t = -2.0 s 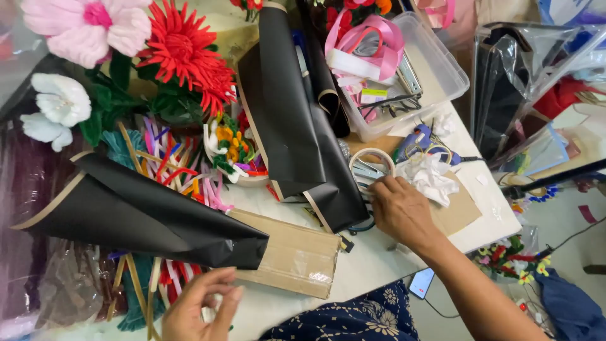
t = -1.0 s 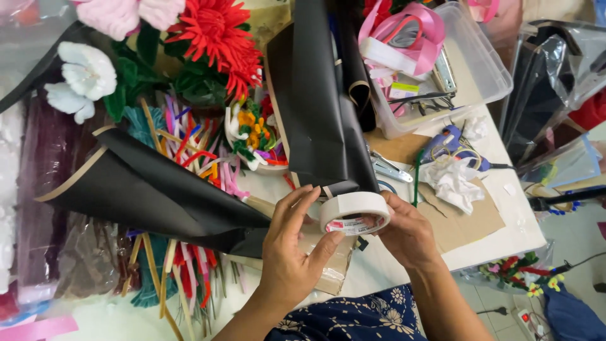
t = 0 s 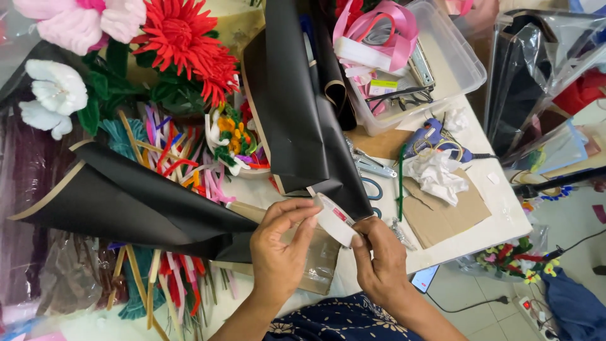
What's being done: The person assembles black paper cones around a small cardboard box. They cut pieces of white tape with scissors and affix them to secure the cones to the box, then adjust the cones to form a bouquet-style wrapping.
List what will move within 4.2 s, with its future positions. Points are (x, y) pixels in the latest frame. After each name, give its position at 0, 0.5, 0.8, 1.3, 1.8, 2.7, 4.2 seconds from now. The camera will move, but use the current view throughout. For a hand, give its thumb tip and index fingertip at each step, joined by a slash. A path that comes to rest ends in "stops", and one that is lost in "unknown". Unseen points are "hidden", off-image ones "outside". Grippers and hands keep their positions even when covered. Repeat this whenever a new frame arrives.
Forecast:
white tape roll: (335, 220) (339, 221) (323, 217) (318, 214) (330, 213) (354, 216) (371, 192)
blue-handled scissors: (369, 192) (369, 192) (367, 194) (376, 172) (423, 182) (430, 209) (431, 183)
left hand: (314, 216)/(319, 208) (336, 221)/(331, 197) (327, 221)/(315, 191) (321, 216)/(310, 186) (333, 216)/(325, 186) (355, 217)/(362, 187) (372, 202)/(376, 154)
right hand: (358, 236)/(354, 236) (361, 241)/(351, 228) (380, 218)/(374, 198) (393, 201)/(387, 188) (467, 190)/(467, 188) (454, 236)/(471, 216) (444, 197)/(476, 204)

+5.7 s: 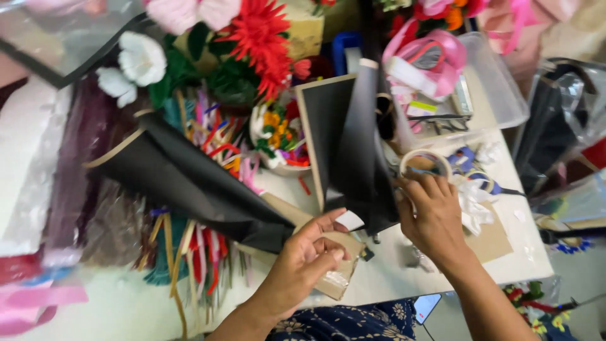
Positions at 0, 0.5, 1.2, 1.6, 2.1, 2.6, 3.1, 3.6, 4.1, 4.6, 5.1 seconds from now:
small cardboard box: (317, 248) (317, 248) (253, 277) (260, 272) (265, 271) (262, 272) (271, 271) (279, 270) (279, 271) (278, 272) (273, 273)
piece of white tape: (349, 221) (302, 261) (271, 247) (274, 240) (274, 244) (266, 250) (273, 254) (268, 249) stops
left hand: (340, 252)/(344, 212) (289, 310)/(291, 254) (245, 274)/(221, 240) (249, 267)/(229, 234) (243, 256)/(236, 226) (238, 256)/(238, 228) (237, 256)/(238, 228) (240, 255)/(239, 229) (240, 255)/(240, 230) (240, 256)/(240, 229) (247, 257)/(239, 228)
right hand: (400, 191)/(397, 181) (312, 258)/(317, 264) (280, 244)/(283, 247) (283, 236)/(288, 240) (289, 247)/(289, 256) (281, 254)/(281, 265) (281, 244)/(289, 250) (277, 231)/(284, 238) (273, 235)/(279, 239) stops

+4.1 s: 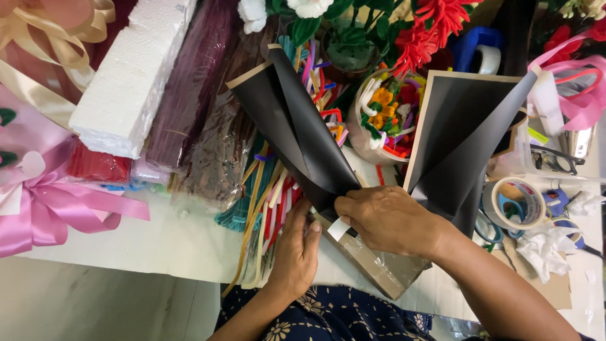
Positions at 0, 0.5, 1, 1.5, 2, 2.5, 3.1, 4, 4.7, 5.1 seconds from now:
small cardboard box: (374, 256) (374, 256) (375, 257) (379, 261) (378, 268) (368, 245) (383, 239) (411, 260) (404, 270) (404, 260)
black paper cone: (295, 132) (297, 133) (297, 132) (297, 134) (290, 141) (282, 146) (282, 132) (335, 133) (341, 134) (331, 119)
piece of white tape: (339, 228) (339, 227) (339, 228) (339, 227) (333, 226) (334, 227) (326, 228) (344, 227) (333, 223) (320, 214)
left hand: (316, 225)/(310, 197) (317, 225)/(312, 197) (328, 229)/(314, 196) (336, 227)/(314, 197) (333, 225)/(314, 203) (334, 221)/(314, 208) (327, 217)/(308, 199) (340, 220)/(328, 191) (340, 225)/(317, 183) (317, 210)/(301, 173)
right hand: (351, 215)/(356, 221) (352, 213)/(357, 221) (349, 214)/(354, 221) (347, 215)/(349, 219) (340, 221)/(346, 215) (364, 243)/(381, 209) (368, 250)/(391, 211) (393, 259)/(411, 222) (387, 266)/(395, 223) (377, 253)/(382, 210)

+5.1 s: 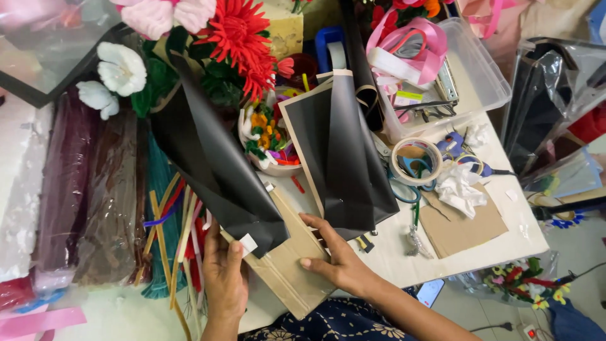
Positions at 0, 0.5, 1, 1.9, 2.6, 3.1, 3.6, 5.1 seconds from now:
white tape roll: (416, 161) (416, 161) (422, 163) (389, 186) (386, 192) (371, 197) (370, 194) (381, 209)
blue-handled scissors: (403, 180) (403, 180) (403, 180) (403, 180) (403, 180) (397, 167) (417, 171) (434, 209)
small cardboard box: (292, 262) (299, 267) (318, 263) stops
black paper cone: (216, 159) (235, 162) stops
left hand: (235, 243)/(220, 214) (263, 234)/(230, 206) (269, 255)/(252, 229) (380, 191)/(377, 180) (386, 190)/(385, 174) (373, 177)/(374, 173) (367, 170)/(368, 165) (385, 200)/(390, 182)
right hand: (302, 259)/(300, 216) (376, 206)/(375, 190) (412, 183)/(419, 173) (381, 211)/(386, 203) (381, 201)/(381, 182) (405, 190)/(412, 174) (428, 194)/(440, 184) (465, 230)/(471, 221)

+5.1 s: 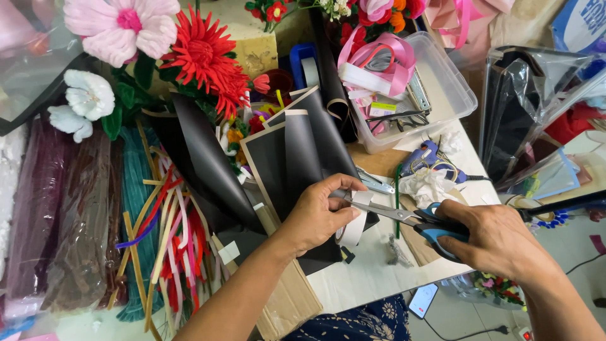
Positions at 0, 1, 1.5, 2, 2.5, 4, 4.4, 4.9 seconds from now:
white tape roll: (353, 222) (358, 226) (376, 220) (394, 173) stops
blue-handled scissors: (411, 218) (383, 180) (394, 193) stops
small cardboard box: (289, 298) (289, 298) (289, 298) (289, 298) (289, 298) (244, 289) (254, 288) (263, 287)
black paper cone: (206, 175) (206, 175) (206, 175) (206, 175) (206, 175) (215, 177) (213, 176) (218, 170)
piece of white tape: hidden (360, 175) (361, 166) (337, 224) (294, 249) (270, 232) (268, 231) (268, 226)
left hand: (360, 212)/(364, 194) (357, 217)/(356, 172) (367, 209)/(360, 163) (327, 274)/(332, 223) (281, 313)/(282, 248) (279, 279)/(266, 257) (276, 277)/(264, 260) (277, 265)/(262, 242)
right hand: (441, 238)/(447, 229) (388, 197)/(402, 182) (382, 204)/(375, 190) (399, 169)/(402, 167) (302, 249)/(303, 252) (283, 228)/(279, 233) (275, 224)/(280, 228) (274, 221)/(280, 222)

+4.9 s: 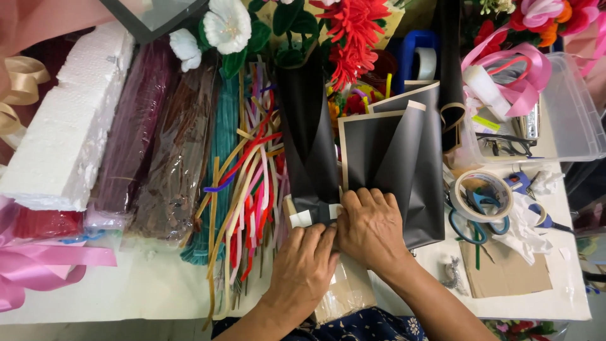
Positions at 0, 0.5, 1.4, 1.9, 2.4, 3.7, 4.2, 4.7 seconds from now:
small cardboard box: (344, 277) (344, 274) (335, 280) (338, 269) (330, 305) (330, 305) (330, 305) (338, 282)
black paper cone: (307, 140) (305, 136) (302, 139) (303, 141) (310, 164) stops
black paper cone: (379, 159) (379, 159) (379, 159) (372, 182) (341, 165) (278, 178) (225, 209) (268, 194)
left hand: (339, 254)/(333, 227) (337, 254)/(332, 216) (334, 251)/(325, 209) (338, 249)/(326, 209) (332, 320)/(322, 227) (292, 247)/(286, 225) (296, 258)/(290, 222) (283, 239)/(272, 215)
right hand: (346, 208)/(352, 212) (345, 212)/(350, 210) (333, 243)/(337, 204) (388, 225)/(405, 225) (335, 266)/(346, 266) (335, 237)/(339, 246) (295, 292)/(286, 251) (341, 236)/(343, 205)

